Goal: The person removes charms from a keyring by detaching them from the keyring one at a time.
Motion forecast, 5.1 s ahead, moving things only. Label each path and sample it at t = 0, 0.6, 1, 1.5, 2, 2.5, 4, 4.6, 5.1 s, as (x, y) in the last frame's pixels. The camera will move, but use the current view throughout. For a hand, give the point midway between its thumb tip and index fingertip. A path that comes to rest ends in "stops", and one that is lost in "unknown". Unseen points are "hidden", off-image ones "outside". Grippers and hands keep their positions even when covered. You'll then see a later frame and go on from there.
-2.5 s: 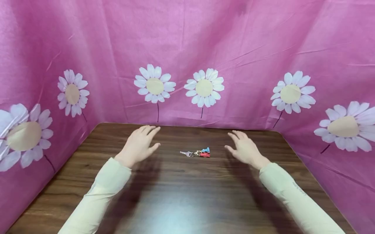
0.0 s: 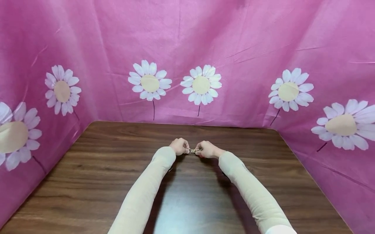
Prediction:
blue charm with gold clasp: (196, 150) (200, 147) (204, 143) stops
red charm with keyring: hidden (202, 153) (204, 150) (194, 151) (195, 152) (192, 153) (190, 156) (192, 157) (194, 159)
silver key: (189, 150) (189, 146) (191, 142) (191, 141) (192, 143) (191, 141) (191, 144) (192, 146) (193, 149)
left hand: (192, 153) (193, 146) (195, 143) (196, 141) (197, 142) (195, 141) (193, 143) (195, 146) (197, 147)
right hand: (200, 155) (200, 150) (202, 146) (201, 143) (200, 144) stops

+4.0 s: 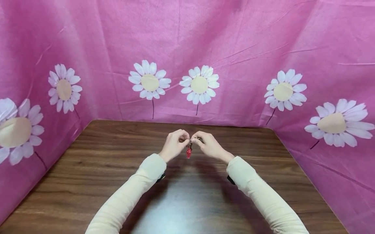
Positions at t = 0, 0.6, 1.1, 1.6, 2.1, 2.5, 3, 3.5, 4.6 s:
blue charm with gold clasp: (198, 139) (200, 140) (200, 140) (199, 136) (197, 140) (199, 143) (194, 140) (189, 140) (197, 142)
red charm with keyring: (189, 152) (190, 153) (192, 155) (188, 149) (188, 144) (187, 146) (188, 146) (184, 144) (184, 141)
silver key: (189, 141) (190, 143) (191, 145) (189, 140) hidden hidden hidden hidden (184, 134)
left hand: (192, 140) (193, 143) (195, 144) (192, 137) (195, 135) (194, 137) (192, 137) (190, 134) (188, 131)
right hand: (195, 141) (196, 143) (197, 143) (195, 137) (194, 133) (195, 135) (195, 141) (191, 137) (191, 137)

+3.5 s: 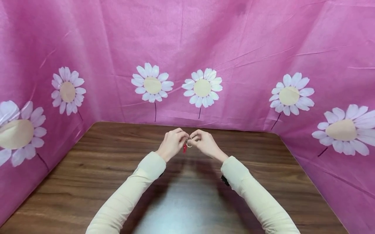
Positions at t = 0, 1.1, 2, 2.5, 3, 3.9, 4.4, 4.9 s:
blue charm with gold clasp: (190, 144) (198, 146) (194, 144) (197, 144) (198, 147) (206, 148) (209, 148) (209, 146)
red charm with keyring: (185, 148) (185, 145) (180, 143) (182, 143) (186, 145) (191, 148) (192, 147) (194, 145)
silver key: hidden (185, 138) (180, 137) (184, 136) (187, 139) (192, 142) (195, 141) (196, 140)
left hand: (191, 138) (189, 135) (183, 132) (185, 132) (189, 133) (197, 138) (200, 140) (198, 136)
right hand: (192, 141) (192, 141) (189, 136) (191, 136) (193, 139) (199, 140) (203, 141) (204, 139)

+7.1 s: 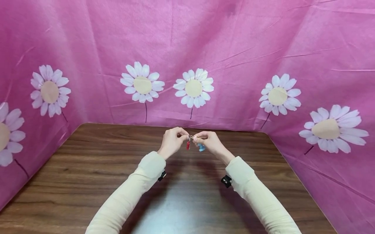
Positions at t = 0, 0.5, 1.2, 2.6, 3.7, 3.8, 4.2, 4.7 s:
blue charm with gold clasp: (201, 147) (200, 146) (202, 146) (189, 151) hidden hidden hidden (190, 152)
red charm with keyring: (188, 145) (189, 143) (177, 146) (176, 151) (180, 151) (182, 148) (186, 153) (190, 143)
silver key: (190, 140) (190, 140) (176, 142) (177, 147) (182, 145) (184, 144) (185, 146) (184, 142)
left hand: (192, 136) (191, 135) (176, 137) (177, 143) (186, 140) (187, 139) (185, 138) (182, 140)
right hand: (196, 139) (197, 139) (198, 141) (190, 152) (184, 149) (183, 150) (185, 150) (191, 146)

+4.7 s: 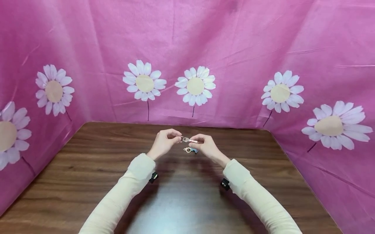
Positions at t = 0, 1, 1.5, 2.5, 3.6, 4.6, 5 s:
left hand: (184, 138) (189, 143) (189, 139) (191, 138) (192, 140) stops
right hand: (193, 144) (194, 136) (194, 134) (194, 137) (198, 138) (195, 141) (195, 142)

